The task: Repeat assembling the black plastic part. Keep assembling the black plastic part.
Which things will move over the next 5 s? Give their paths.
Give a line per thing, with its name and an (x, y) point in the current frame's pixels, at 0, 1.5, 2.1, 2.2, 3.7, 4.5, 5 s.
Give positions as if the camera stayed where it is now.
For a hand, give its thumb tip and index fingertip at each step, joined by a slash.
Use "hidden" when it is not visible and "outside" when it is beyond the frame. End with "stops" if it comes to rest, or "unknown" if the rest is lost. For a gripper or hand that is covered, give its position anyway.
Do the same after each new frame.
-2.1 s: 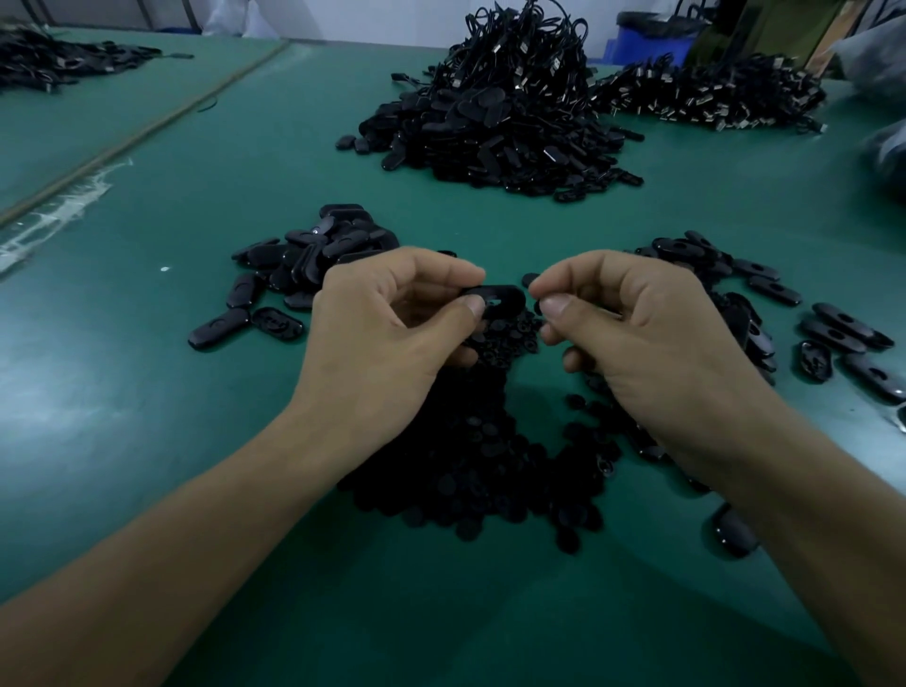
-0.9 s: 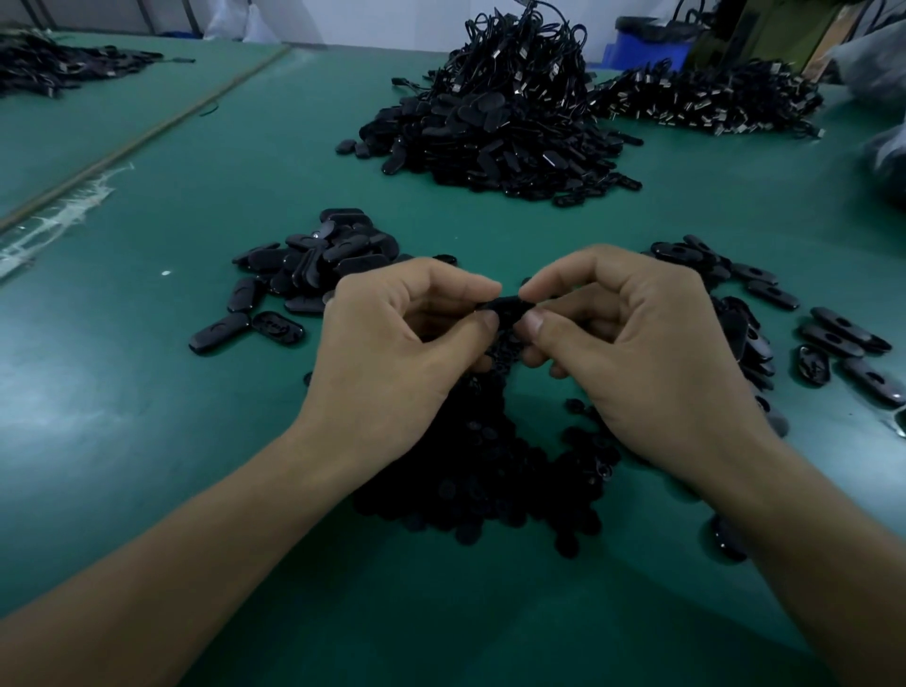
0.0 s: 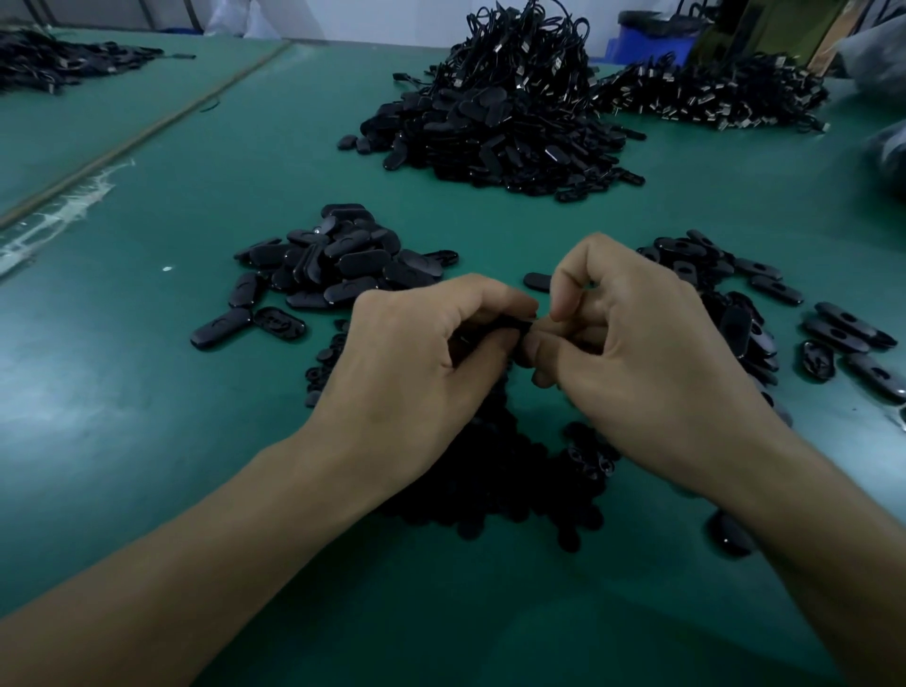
black oval plastic shell: (495, 329) (500, 323) (501, 331) (500, 332) (498, 333) (361, 270) (365, 261)
black oval plastic shell: hidden hidden hidden hidden hidden (621, 312) (572, 300)
left hand: (502, 326)/(530, 295) (504, 334)/(498, 291) (504, 346)/(501, 314) (502, 347)/(499, 312) (485, 342)/(481, 324) (382, 280)/(362, 250) (370, 279)/(356, 241)
right hand: (522, 335)/(554, 322) (516, 331)/(510, 322) (511, 339)/(513, 334) (510, 335)/(515, 331) (520, 333)/(498, 322) (615, 314)/(618, 292) (577, 281)/(583, 275)

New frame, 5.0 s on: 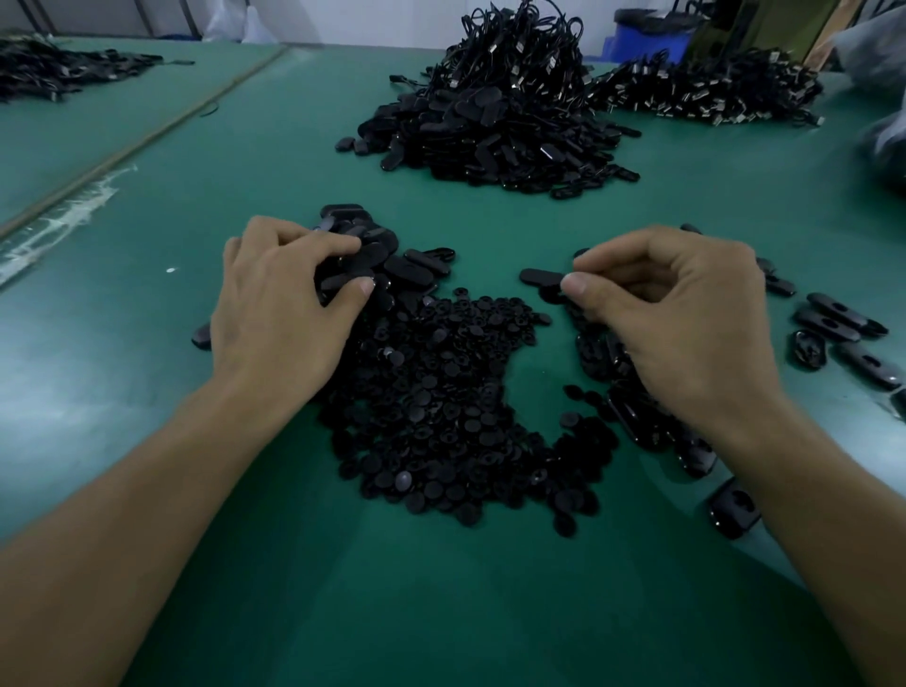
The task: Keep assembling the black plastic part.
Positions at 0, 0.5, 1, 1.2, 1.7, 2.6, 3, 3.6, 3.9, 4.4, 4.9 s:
black oval plastic shell: (563, 293) (495, 297) (489, 296) (483, 303) (493, 274) (456, 266) (457, 274) (483, 300) (489, 293) (486, 305) (486, 313)
small round black button: hidden hidden hidden hidden hidden hidden (498, 356) (509, 294) hidden hidden hidden
left hand: (367, 277)/(353, 241) (476, 300)/(485, 281) (473, 280)/(480, 264) (471, 281)/(474, 276) (494, 310)/(481, 268) (442, 278)/(452, 244) (442, 283)/(448, 258) (467, 299)/(475, 269) (474, 301)/(482, 267) (484, 312)/(502, 281) (487, 317)/(512, 295)
right hand: (568, 275)/(573, 269) (518, 304)/(517, 285) (491, 318)/(505, 309) (487, 319)/(494, 318) (520, 300)/(512, 288) (489, 355)/(480, 338) (490, 362)/(492, 361) (513, 298)/(503, 284) (509, 303)/(515, 281) (501, 309)/(490, 304) (506, 320)/(543, 311)

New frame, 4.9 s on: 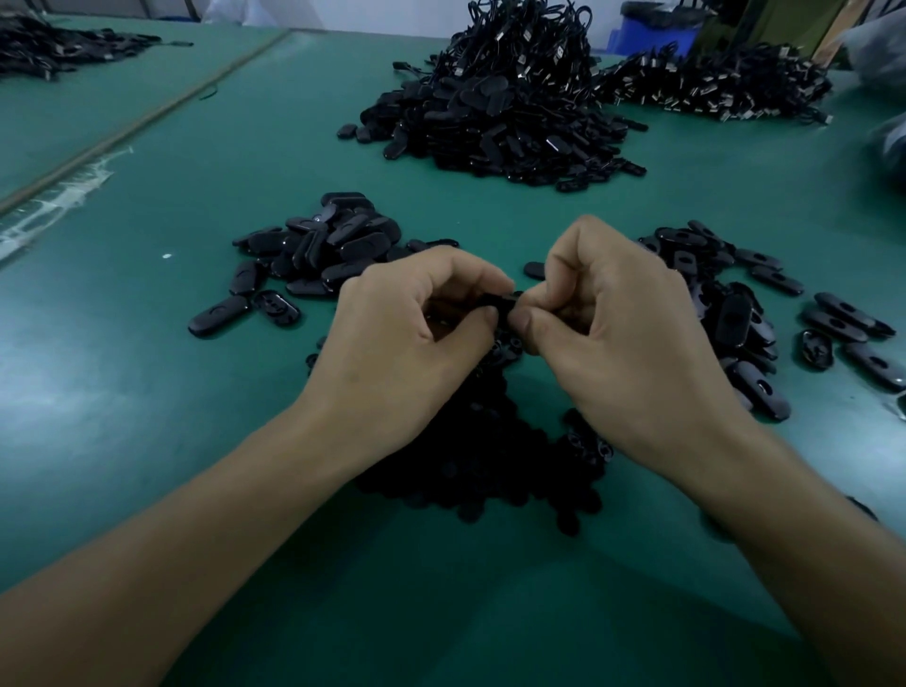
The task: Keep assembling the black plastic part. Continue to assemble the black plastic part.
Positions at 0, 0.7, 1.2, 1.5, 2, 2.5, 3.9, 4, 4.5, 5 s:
black oval plastic shell: (494, 305) (483, 316) (490, 310) (495, 307) (498, 311) (450, 284) hidden hidden hidden hidden
black oval plastic shell: hidden hidden hidden hidden hidden hidden (503, 290) (502, 288) (492, 276) (469, 255)
left hand: (494, 309)/(521, 286) (474, 333)/(499, 302) (499, 328)/(504, 283) (500, 330)/(493, 297) (502, 333)/(499, 302) (444, 286)/(441, 256) (494, 299)/(501, 281) (486, 294)/(483, 267) (503, 303)/(493, 234) (458, 271)/(466, 204)
right hand: (514, 311)/(554, 303) (528, 324)/(532, 334) (511, 315)/(502, 299) (505, 325)/(511, 313) (508, 326)/(518, 321) (537, 306)/(515, 277) (527, 295)/(528, 279) (526, 295)/(527, 284) (510, 306)/(518, 300) (501, 354)/(495, 339)

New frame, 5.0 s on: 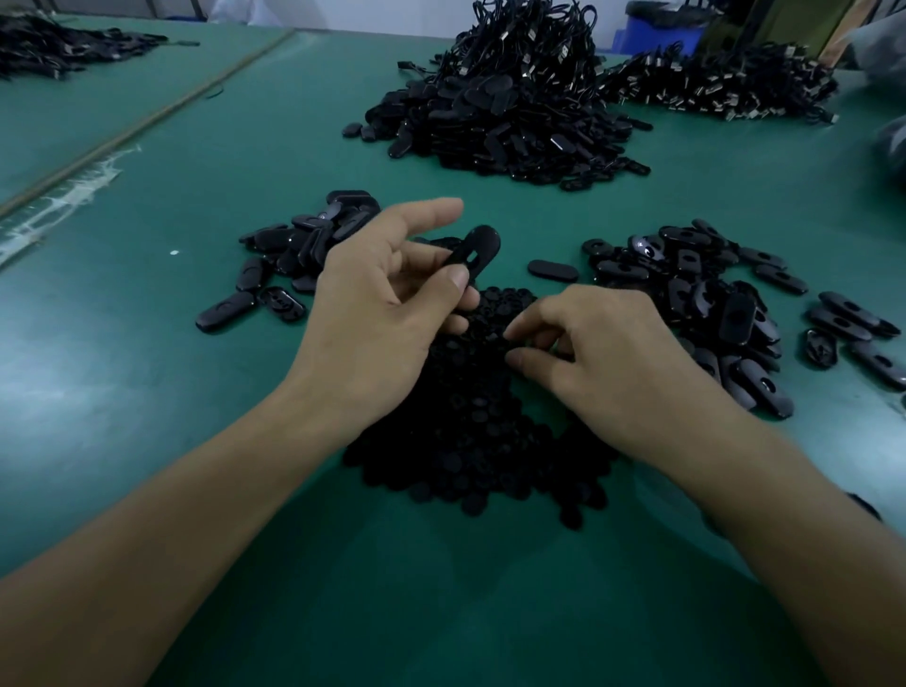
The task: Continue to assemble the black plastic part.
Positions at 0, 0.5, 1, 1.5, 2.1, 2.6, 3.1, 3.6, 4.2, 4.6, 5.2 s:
black oval plastic shell: (473, 254) (474, 270) (474, 281) (473, 284) (473, 293) (478, 285) (485, 284) (489, 278) (500, 287) (495, 300) (473, 306)
small round black button: hidden (503, 350) (525, 306) (516, 314) (513, 324) (515, 302) (525, 296) (530, 275) hidden hidden hidden
left hand: (461, 269)/(470, 203) (457, 275)/(478, 243) (459, 286)/(468, 262) (457, 288)/(472, 263) (458, 295)/(472, 273) (461, 291)/(475, 266) (470, 289)/(480, 267) (476, 282)/(483, 258) (495, 295)/(505, 266) (500, 305)/(518, 282) (489, 307)/(504, 287)
right hand: (503, 352)/(498, 337) (504, 345)/(495, 345) (533, 302)/(524, 317) (524, 323)/(502, 312) (515, 323)/(508, 328) (522, 308)/(510, 301) (523, 311)/(516, 273) (521, 297)/(527, 293) (514, 288)/(520, 285) (512, 297)/(510, 295) (512, 313)/(500, 308)

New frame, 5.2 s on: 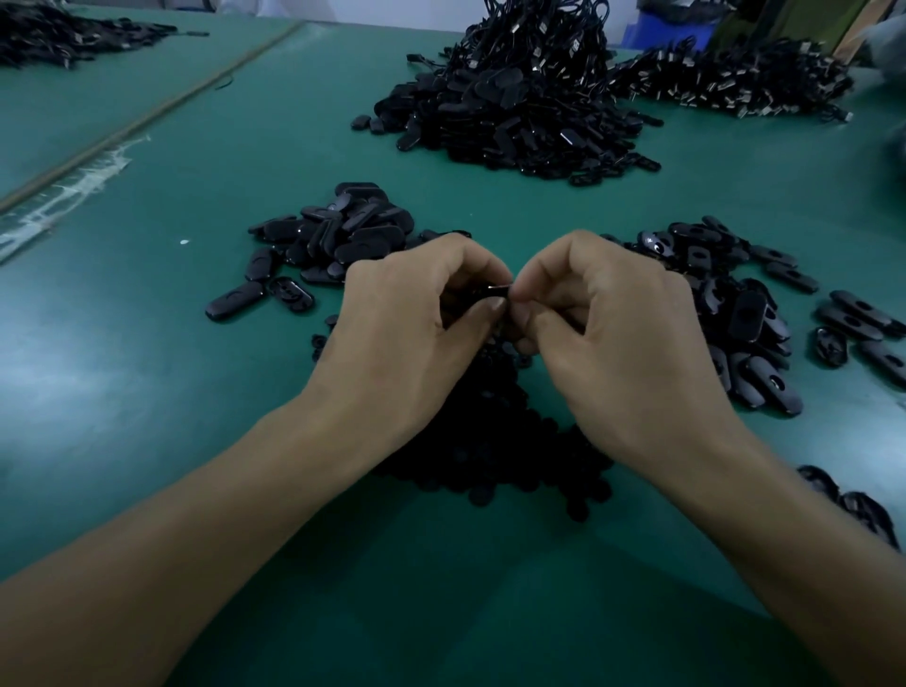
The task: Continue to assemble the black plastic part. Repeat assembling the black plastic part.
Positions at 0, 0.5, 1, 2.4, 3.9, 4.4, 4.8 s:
black oval plastic shell: (484, 296) (504, 300) (507, 301) (339, 257) (342, 256) hidden hidden
black oval plastic shell: hidden hidden hidden (634, 313) (525, 296) (515, 293) (489, 267)
left hand: (498, 300)/(515, 279) (505, 313)/(504, 276) (507, 311)/(510, 291) (376, 245)/(358, 236) (507, 298)/(507, 279) (492, 296)/(488, 284) (507, 294)/(503, 281)
right hand: (522, 306)/(511, 300) (512, 312)/(512, 297) (514, 305)/(525, 306) (626, 312)/(623, 296) (535, 311)/(512, 265) (534, 306)/(546, 274) (529, 299)/(527, 286)

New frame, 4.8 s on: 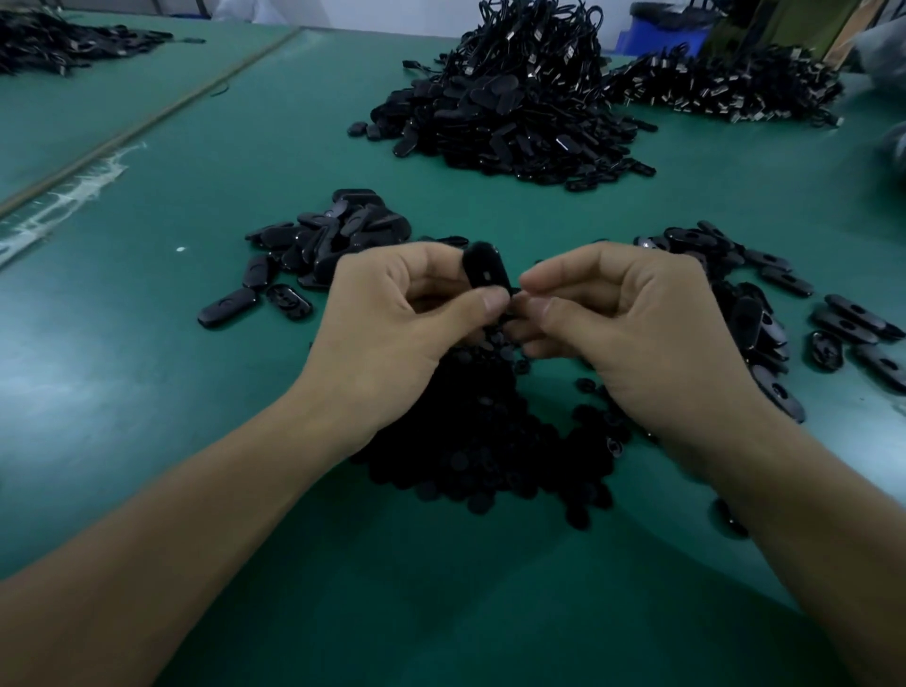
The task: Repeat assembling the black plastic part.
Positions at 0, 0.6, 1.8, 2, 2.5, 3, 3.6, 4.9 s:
black oval plastic shell: (487, 272) (480, 261) (504, 275) (514, 269) (518, 275) (517, 282) (515, 280) (475, 312)
left hand: (505, 299)/(501, 286) (465, 279)/(482, 242) (488, 272)/(492, 241) (492, 270)/(498, 238) (498, 288)/(514, 253) (494, 285)/(514, 249) (496, 283)/(510, 253) (476, 317)/(500, 290)
right hand: (526, 304)/(525, 291) (512, 343)/(513, 355) (535, 287)/(544, 271) (539, 283)/(544, 266) (523, 286)/(561, 267) (527, 290)/(571, 278) (530, 289)/(579, 280) (507, 319)/(508, 312)

